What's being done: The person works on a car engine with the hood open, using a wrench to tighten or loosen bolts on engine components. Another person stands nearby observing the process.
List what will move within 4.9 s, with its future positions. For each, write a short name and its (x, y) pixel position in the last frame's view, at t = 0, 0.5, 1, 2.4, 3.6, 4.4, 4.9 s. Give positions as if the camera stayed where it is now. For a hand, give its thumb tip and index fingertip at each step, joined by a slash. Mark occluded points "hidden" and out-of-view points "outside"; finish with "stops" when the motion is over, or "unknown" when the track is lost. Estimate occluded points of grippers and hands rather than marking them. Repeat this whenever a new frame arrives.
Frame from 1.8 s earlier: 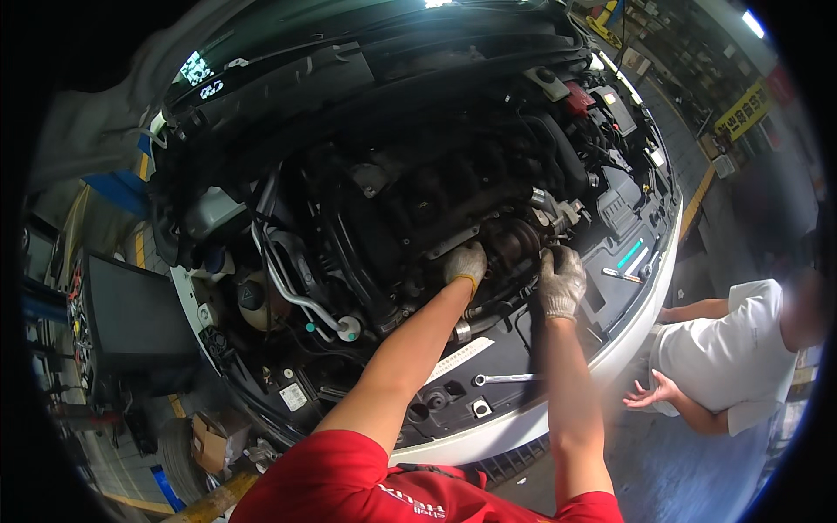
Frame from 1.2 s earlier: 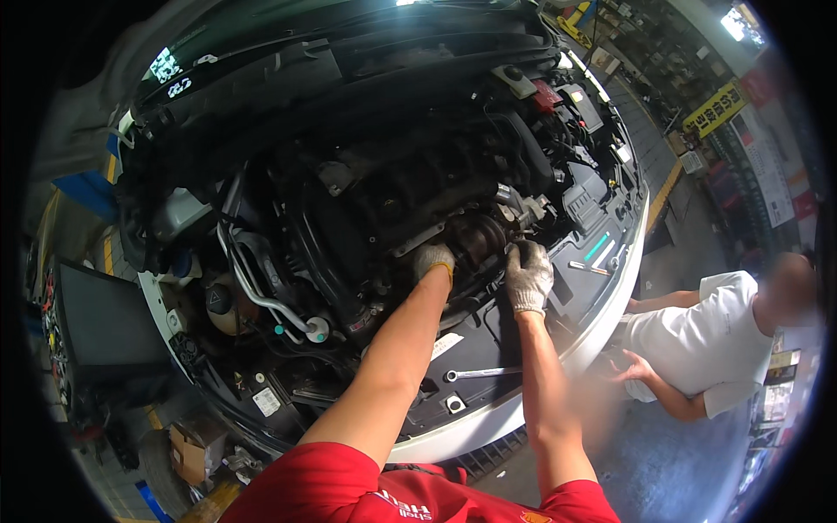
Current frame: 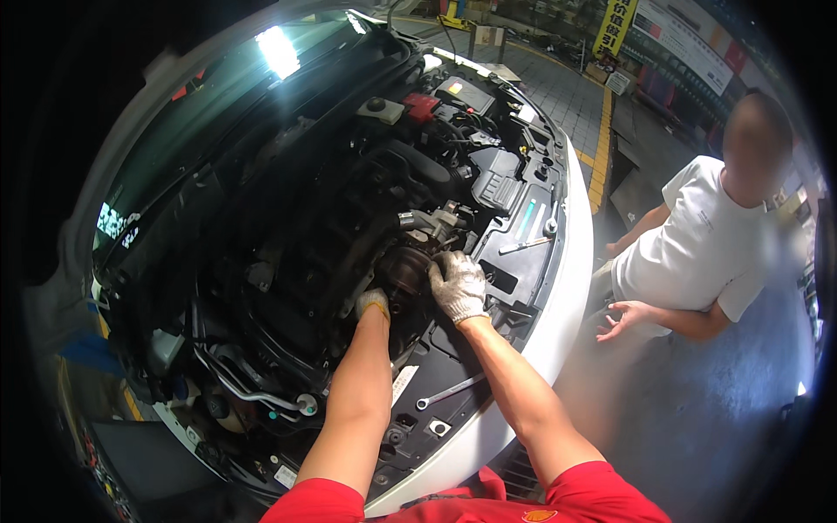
left hand: (375, 286)/(374, 297) (365, 282)/(358, 294) (379, 276)/(371, 288) (384, 265)/(385, 288) (386, 269)/(383, 275) (374, 282)/(368, 293) (380, 276)/(376, 285)

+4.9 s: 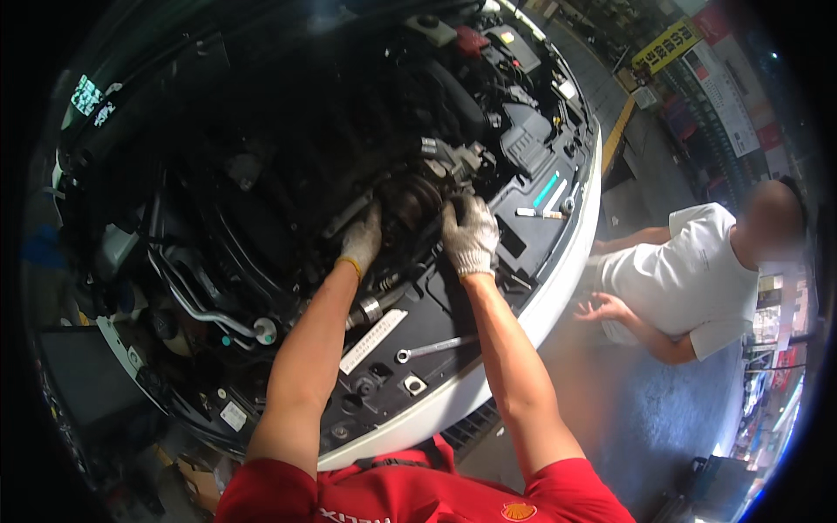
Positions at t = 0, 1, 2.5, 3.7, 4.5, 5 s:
silver combination wrench: (438, 346) (438, 346) (438, 346) (438, 346) (428, 330) (385, 232)
left hand: (376, 200)/(364, 208) (365, 199)/(358, 202) (384, 226)/(377, 219) (379, 376)/(360, 360) (399, 334)/(396, 316) (384, 237)/(369, 236)
right hand: (449, 205)/(455, 200) (454, 204)/(459, 199) (446, 204)/(455, 201) (434, 199)/(431, 190) (450, 332)/(438, 315) (380, 194)/(391, 190)

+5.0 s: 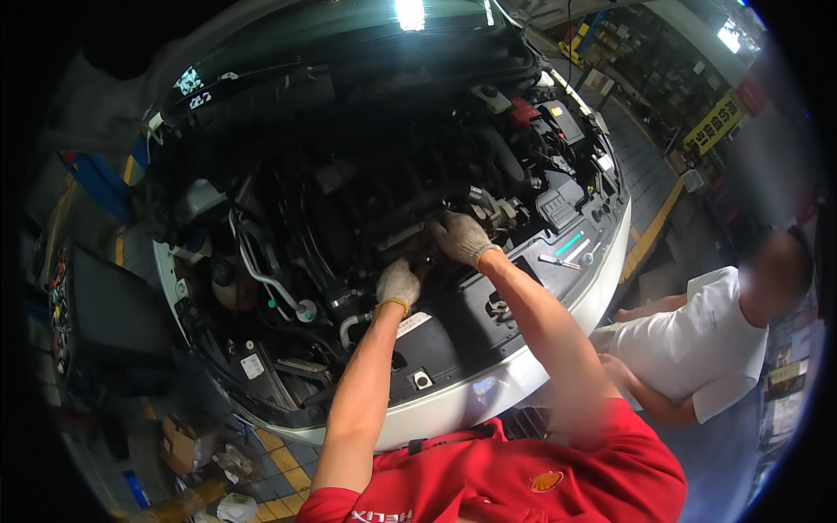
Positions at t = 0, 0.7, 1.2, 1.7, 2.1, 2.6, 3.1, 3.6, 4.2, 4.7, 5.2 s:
silver combination wrench: (426, 256) (426, 245) (442, 259) (431, 238) (449, 263) (438, 231) (454, 261) (436, 240) (442, 242) (455, 266) (436, 229)
left hand: (425, 262)/(412, 261) (427, 263)/(415, 259) (431, 264)/(423, 251) (427, 267)/(423, 261) (431, 264)/(426, 256) stops
right hand: (428, 223)/(438, 224) (413, 216)/(421, 219) (447, 261)/(445, 254) (419, 216)/(434, 218) (448, 268)/(446, 262) (429, 201)/(436, 198) (460, 260)/(473, 268) (424, 203)/(436, 203) (432, 217)/(436, 215) (466, 274)/(479, 275) (426, 198)/(430, 194)

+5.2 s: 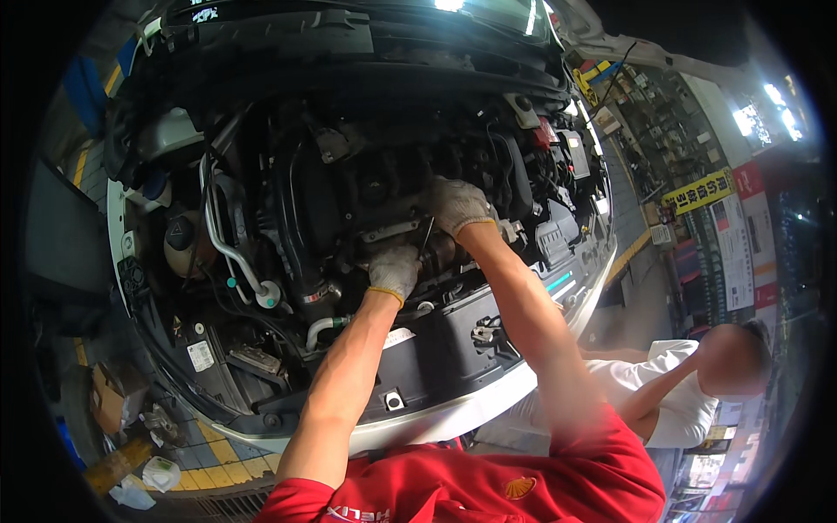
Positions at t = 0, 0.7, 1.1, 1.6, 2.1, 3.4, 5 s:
silver combination wrench: (429, 230) (446, 264) (438, 246) (440, 262) (427, 246) hidden (435, 249)
left hand: (417, 265)/(409, 255) (417, 265)/(410, 257) (416, 266)/(409, 258) (415, 261)/(408, 256) (417, 266)/(409, 257) (391, 248)/(398, 227) (413, 265)/(406, 255)
right hand: (429, 195)/(433, 192) (455, 261)/(466, 263) (449, 243)/(451, 238) (453, 272)/(453, 268) (437, 232)/(438, 227) (402, 189)/(403, 175) (448, 237)/(455, 225)

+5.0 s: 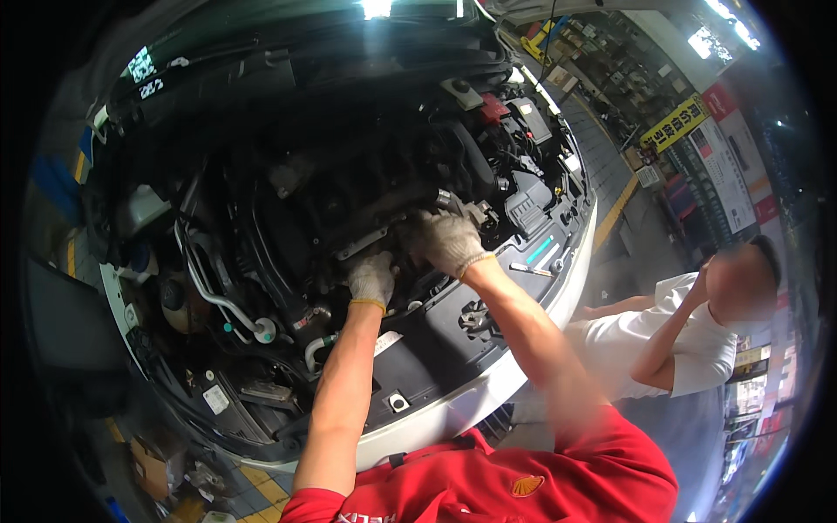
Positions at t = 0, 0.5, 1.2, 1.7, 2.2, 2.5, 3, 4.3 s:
silver combination wrench: (411, 251) (413, 258) (415, 270) (388, 247) (414, 262) (389, 246) stops
left hand: (396, 271)/(388, 264) (389, 271)/(381, 267) (391, 266)/(383, 263) (391, 266)/(385, 245) (389, 268)/(381, 263) (391, 267)/(382, 246) (388, 267)/(381, 241) (394, 267)/(387, 253)
right hand: (417, 237)/(422, 224) (427, 268)/(430, 263) (439, 279)/(439, 275) (384, 217)/(385, 212) (431, 273)/(434, 272) (381, 213)/(382, 209) (381, 213)/(381, 210) (395, 225)/(398, 216)

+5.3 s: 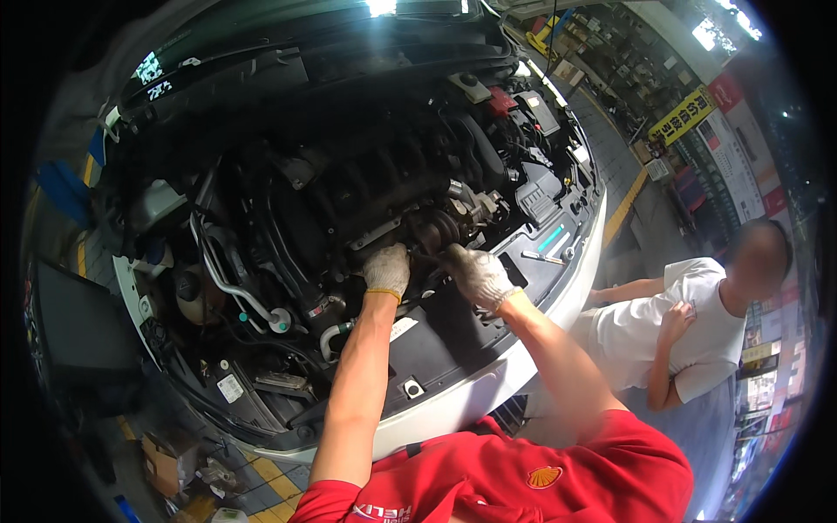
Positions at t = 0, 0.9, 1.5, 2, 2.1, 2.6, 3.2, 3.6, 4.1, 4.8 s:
silver combination wrench: (430, 259) (437, 255) (406, 233) (432, 243) (430, 241) (434, 264) (430, 238) (436, 263) (427, 237) (424, 242)
left hand: (410, 257)/(402, 254) (412, 257)/(404, 254) (442, 282)/(429, 281) (449, 318)/(428, 302) (451, 318)/(429, 300) (451, 317)/(432, 303) (453, 314)/(432, 302) (449, 313)/(429, 302) (448, 314)/(428, 303) (430, 313)/(416, 302)
right hand: (445, 261)/(451, 257) (456, 258)/(461, 252) (409, 244)/(416, 241) (434, 237)/(445, 226) (435, 233)/(444, 225) (453, 259)/(445, 250) (443, 226)/(440, 218) (452, 259)/(446, 250) (428, 223)/(426, 215) (429, 234)/(419, 226)

